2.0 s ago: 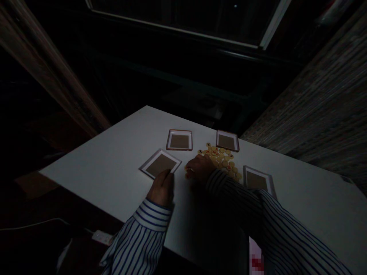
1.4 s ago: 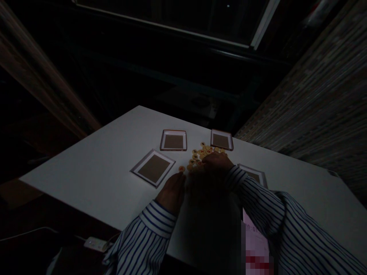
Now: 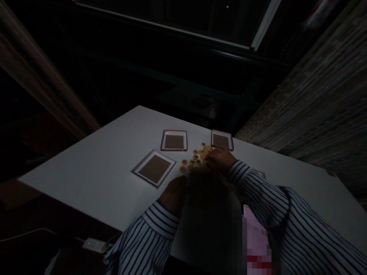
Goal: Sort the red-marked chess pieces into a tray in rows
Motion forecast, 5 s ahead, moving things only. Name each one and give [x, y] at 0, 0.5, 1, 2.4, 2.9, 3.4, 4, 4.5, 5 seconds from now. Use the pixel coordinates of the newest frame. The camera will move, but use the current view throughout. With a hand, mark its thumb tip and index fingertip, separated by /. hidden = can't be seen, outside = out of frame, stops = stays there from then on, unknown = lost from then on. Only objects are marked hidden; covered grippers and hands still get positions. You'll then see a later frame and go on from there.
left hand: [185, 189]/[188, 180] [182, 189]/[187, 179] [178, 188]/[183, 178] [178, 186]/[182, 177] [181, 193]/[186, 182] [194, 204]/[195, 196] [195, 204]/[195, 195] [193, 198]/[192, 188] [194, 201]/[192, 194]
right hand: [208, 162]/[206, 161] [208, 167]/[206, 165] [207, 167]/[206, 165] [211, 167]/[205, 166] [214, 172]/[210, 170] [213, 189]/[215, 188] [217, 189]/[219, 189] [216, 192]/[219, 193] [219, 194]/[220, 192]

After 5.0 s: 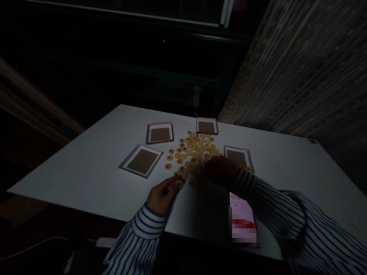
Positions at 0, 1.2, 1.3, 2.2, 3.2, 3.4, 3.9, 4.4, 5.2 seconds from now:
left hand: [180, 184]/[179, 178] [182, 183]/[182, 179] [182, 182]/[182, 178] [190, 177]/[191, 172] [208, 177]/[208, 171] [212, 178]/[213, 172] [209, 178]/[208, 175] [209, 176]/[207, 172] [207, 174]/[207, 168]
right hand: [205, 174]/[207, 173] [211, 176]/[207, 171] [210, 176]/[206, 171] [210, 176]/[207, 171] [217, 172]/[213, 172] [216, 173]/[213, 171] [232, 165]/[229, 164] [242, 157]/[238, 157] [217, 169]/[217, 167]

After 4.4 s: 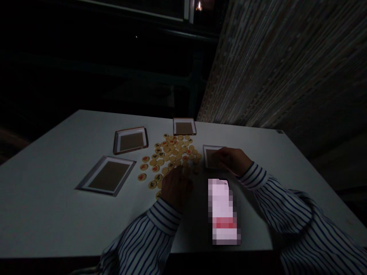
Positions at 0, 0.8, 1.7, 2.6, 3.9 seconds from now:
left hand: [188, 181]/[187, 177] [186, 179]/[186, 172] [189, 175]/[190, 168] [160, 175]/[160, 169] [162, 186]/[160, 181]
right hand: [218, 156]/[215, 156] [197, 171]/[197, 169] [192, 169]/[191, 169] [193, 171]/[196, 173] [190, 173]/[189, 172]

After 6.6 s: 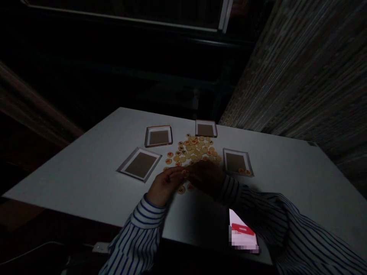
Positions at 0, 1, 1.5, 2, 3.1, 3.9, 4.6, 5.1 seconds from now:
round wooden chess piece with red mark: [184, 173] [210, 163] [228, 154] [240, 145] stops
left hand: [187, 175]/[185, 170] [211, 167]/[210, 160] [228, 156]/[229, 150] [240, 148]/[239, 141] [246, 148]/[243, 144] [244, 147]/[242, 143] [242, 148]/[240, 144] [244, 146]/[241, 146]
right hand: [188, 177]/[185, 170] [233, 157]/[230, 150] [245, 152]/[241, 151] [247, 145]/[243, 144] [249, 146]/[245, 143] [247, 147]/[245, 145] [247, 148]/[244, 145] [246, 150]/[243, 146]

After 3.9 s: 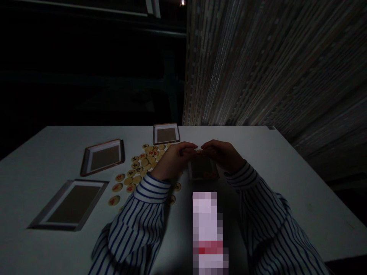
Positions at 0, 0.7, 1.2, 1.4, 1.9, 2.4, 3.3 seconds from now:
left hand: [199, 155]/[198, 149] [197, 156]/[197, 150] [199, 153]/[199, 153] [199, 154]/[199, 154] [199, 158]/[198, 159] [189, 159]/[191, 161] [188, 162]/[191, 160]
right hand: [203, 153]/[202, 151] [203, 155]/[201, 150] [201, 157]/[199, 152] [200, 158]/[198, 153] [198, 161]/[198, 158] [203, 166]/[202, 164] [201, 172]/[203, 172]

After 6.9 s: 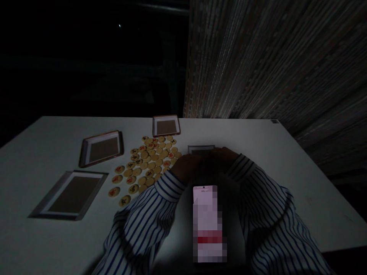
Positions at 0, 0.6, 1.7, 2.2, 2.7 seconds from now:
left hand: [202, 166]/[201, 167] [202, 167]/[199, 167] [178, 146]/[180, 147] [142, 162]/[145, 160] [110, 195]/[116, 187]
right hand: [207, 166]/[207, 165] [210, 167]/[212, 164] [214, 153]/[211, 152] [206, 157]/[203, 154] [187, 172]/[187, 170]

